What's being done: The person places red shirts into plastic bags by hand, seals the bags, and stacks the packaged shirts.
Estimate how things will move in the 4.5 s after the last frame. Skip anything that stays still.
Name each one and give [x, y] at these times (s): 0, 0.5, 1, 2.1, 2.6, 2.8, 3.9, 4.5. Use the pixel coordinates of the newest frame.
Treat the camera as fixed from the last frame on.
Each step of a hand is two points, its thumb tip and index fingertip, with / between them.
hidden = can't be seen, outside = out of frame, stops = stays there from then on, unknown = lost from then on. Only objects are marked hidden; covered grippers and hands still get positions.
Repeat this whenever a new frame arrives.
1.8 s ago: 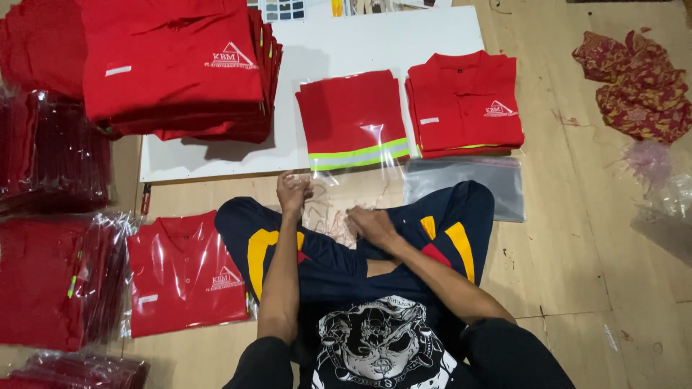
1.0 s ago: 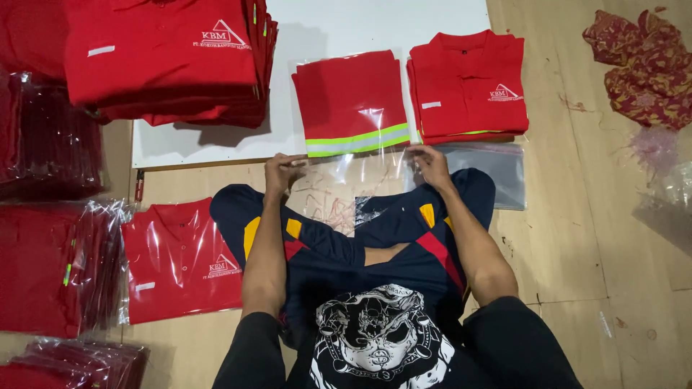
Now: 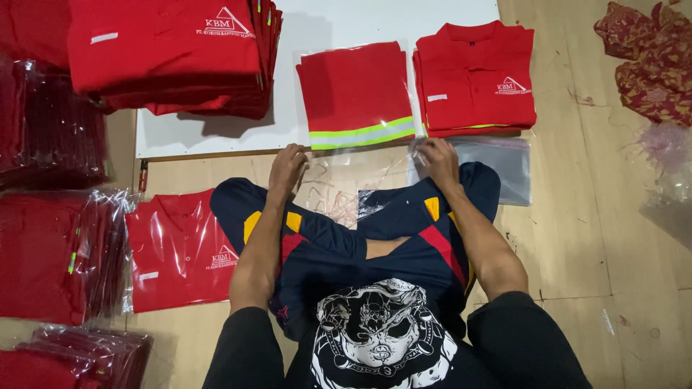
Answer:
left hand: [308, 164]/[304, 162] [305, 162]/[303, 157] [302, 166]/[307, 158] [300, 148]/[299, 149] stops
right hand: [420, 151]/[418, 146] [421, 154]/[417, 153] [421, 146]/[418, 144] [420, 127]/[418, 129] [418, 128]/[417, 129] [419, 130]/[418, 128] [413, 127]/[415, 134] [417, 134]/[414, 138]

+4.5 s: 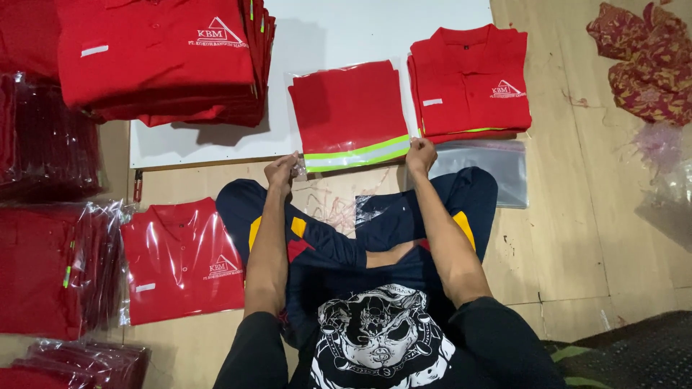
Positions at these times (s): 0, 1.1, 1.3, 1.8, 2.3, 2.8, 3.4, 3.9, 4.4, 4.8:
left hand: [295, 153]/[293, 155] [297, 148]/[295, 151] [300, 151]/[296, 150] [296, 152]/[293, 151] [295, 153]/[292, 150] [304, 149]/[302, 145] [360, 170]/[359, 148] [361, 167]/[362, 149] [358, 153]/[358, 154] [354, 155]/[349, 138]
right hand: [415, 139]/[412, 143] [417, 130]/[415, 133] [388, 140]/[389, 134] [341, 167]/[346, 141] [353, 158]/[369, 131] [354, 165]/[361, 140] [359, 170]/[366, 143] [361, 171]/[368, 144] [361, 177]/[366, 144] [366, 179]/[367, 144]

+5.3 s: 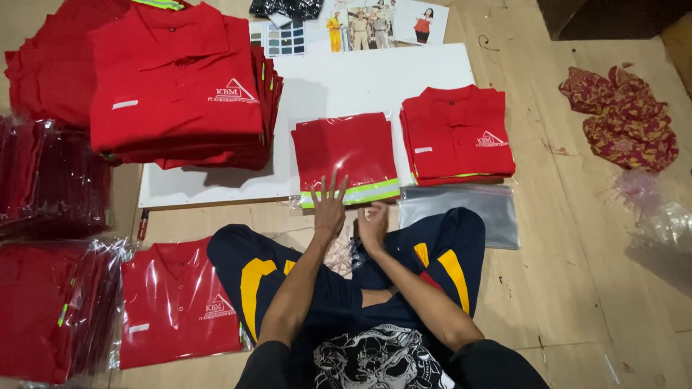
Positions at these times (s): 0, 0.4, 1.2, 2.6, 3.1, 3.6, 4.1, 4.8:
left hand: [340, 205]/[348, 177] [360, 211]/[354, 173] [284, 192]/[303, 187] [291, 193]/[290, 194] [339, 173]/[330, 155] [342, 176]/[332, 159] [341, 174]/[331, 160] [343, 166]/[338, 151]
right hand: [360, 208]/[372, 201] [359, 184]/[367, 187] [353, 195]/[344, 170] [363, 191]/[374, 170] [355, 170]/[364, 151] [354, 171]/[362, 153] [353, 171]/[362, 155] [343, 167]/[352, 150]

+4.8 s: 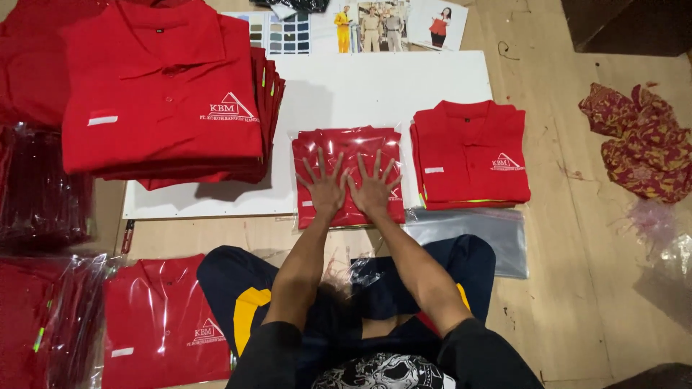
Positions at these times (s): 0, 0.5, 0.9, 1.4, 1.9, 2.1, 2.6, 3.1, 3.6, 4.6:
red shirt in clear plastic bag: [348, 176] [348, 177] [349, 177] [349, 175] [351, 187] [352, 188] [354, 202] [346, 192] [345, 190] [192, 284]
left hand: [346, 173]/[342, 156] [347, 171]/[342, 154] [346, 170]/[342, 154] [342, 171]/[335, 157] [314, 178]/[305, 161] [312, 179]/[301, 165] [309, 163]/[295, 176] [307, 181]/[291, 189] [307, 186]/[292, 196] [156, 301]/[154, 323]
right hand: [347, 175]/[357, 156] [349, 175]/[358, 155] [349, 174]/[359, 153] [370, 203]/[383, 208] [362, 210]/[371, 215] [363, 214]/[377, 213] [370, 219]/[393, 215] [385, 196]/[404, 181] [381, 195]/[395, 183] [230, 246]/[236, 225]

